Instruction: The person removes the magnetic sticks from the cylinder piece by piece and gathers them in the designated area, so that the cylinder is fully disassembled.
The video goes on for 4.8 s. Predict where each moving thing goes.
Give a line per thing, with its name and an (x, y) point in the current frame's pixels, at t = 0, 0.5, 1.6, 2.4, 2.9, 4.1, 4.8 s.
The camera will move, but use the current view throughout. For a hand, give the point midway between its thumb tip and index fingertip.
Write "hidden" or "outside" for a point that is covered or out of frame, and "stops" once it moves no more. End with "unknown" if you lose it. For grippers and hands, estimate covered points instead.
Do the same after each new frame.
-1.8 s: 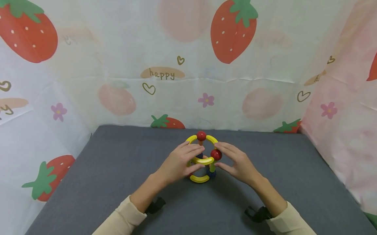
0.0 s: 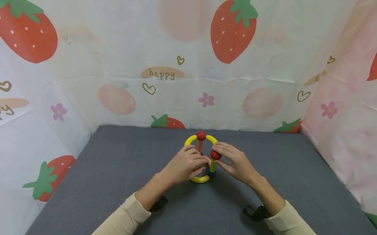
curved yellow magnetic stick: hidden (191, 169) (191, 167) (191, 167) (191, 167) (191, 167) (193, 178)
left hand: (203, 162) (194, 153) (189, 151) stops
right hand: (210, 154) (210, 154) (210, 154) (210, 153) (199, 163) (187, 162) (189, 171)

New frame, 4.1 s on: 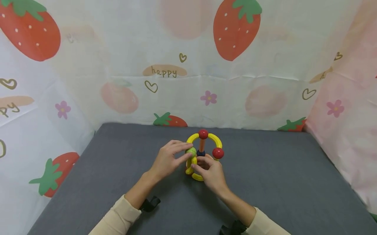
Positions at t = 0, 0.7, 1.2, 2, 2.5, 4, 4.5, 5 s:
curved yellow magnetic stick: (193, 166) (195, 176) (209, 175) (238, 162) (246, 149) (245, 149) (246, 149) (249, 149)
right hand: (189, 160) (191, 169) (204, 169) (230, 157) (238, 145) (236, 145) (236, 144) (231, 141)

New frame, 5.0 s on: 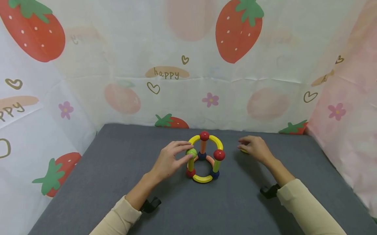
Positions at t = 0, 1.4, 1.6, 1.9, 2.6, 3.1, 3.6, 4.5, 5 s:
curved yellow magnetic stick: (193, 140) (193, 140) (193, 140) (193, 140) (192, 140) (193, 142) (196, 148) (200, 155) (200, 154)
green magnetic ball: (191, 153) (191, 153) (191, 153) (191, 153) (191, 153) (196, 156) (205, 160) (215, 162) (214, 162)
straight yellow magnetic stick: (191, 165) (191, 165) (191, 165) (191, 165) (191, 165) (195, 167) (203, 171) (211, 173) (210, 174)
left hand: (190, 150) (190, 150) (189, 149) (187, 149) (192, 158) (194, 162) (202, 165) (205, 164) (195, 153)
right hand: (233, 143) (208, 134) (210, 135) (217, 139) (210, 163) (213, 161) (215, 156) (219, 149) (230, 148)

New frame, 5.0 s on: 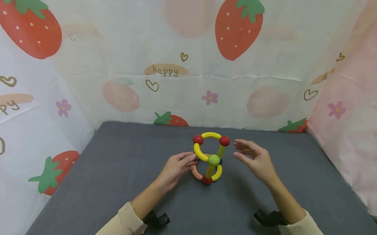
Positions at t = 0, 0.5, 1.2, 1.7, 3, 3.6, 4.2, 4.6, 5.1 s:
curved yellow magnetic stick: (199, 153) (199, 153) (199, 153) (197, 155) (192, 149) stops
left hand: (194, 152) (195, 149) (198, 148) (196, 148) (192, 147) (185, 147) (200, 159) (206, 162) (207, 163)
right hand: (229, 146) (210, 156) (207, 157) stops

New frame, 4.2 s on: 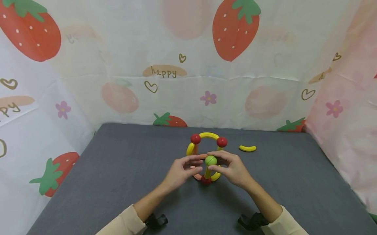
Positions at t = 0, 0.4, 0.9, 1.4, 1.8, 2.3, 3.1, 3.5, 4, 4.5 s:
green magnetic ball: (211, 161) (211, 161) (210, 160) (211, 159) (210, 160) (210, 160) (214, 148) (217, 142) (236, 128) (237, 136)
left hand: (199, 159) (204, 163) (206, 163) stops
right hand: (205, 158) (204, 158) (203, 156) (204, 156) (204, 157) (203, 154) (208, 146) (210, 141) (228, 126) (229, 133)

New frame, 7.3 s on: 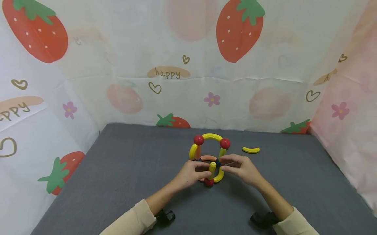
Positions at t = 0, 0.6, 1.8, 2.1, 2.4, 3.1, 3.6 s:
straight yellow magnetic stick: (211, 170) (212, 171) (211, 170) (212, 168) (214, 168) (223, 165) (243, 159)
left hand: (209, 167) (205, 172) (206, 177) stops
right hand: (217, 160) (206, 166) (205, 166) (204, 162) (206, 163) (214, 160) (233, 155)

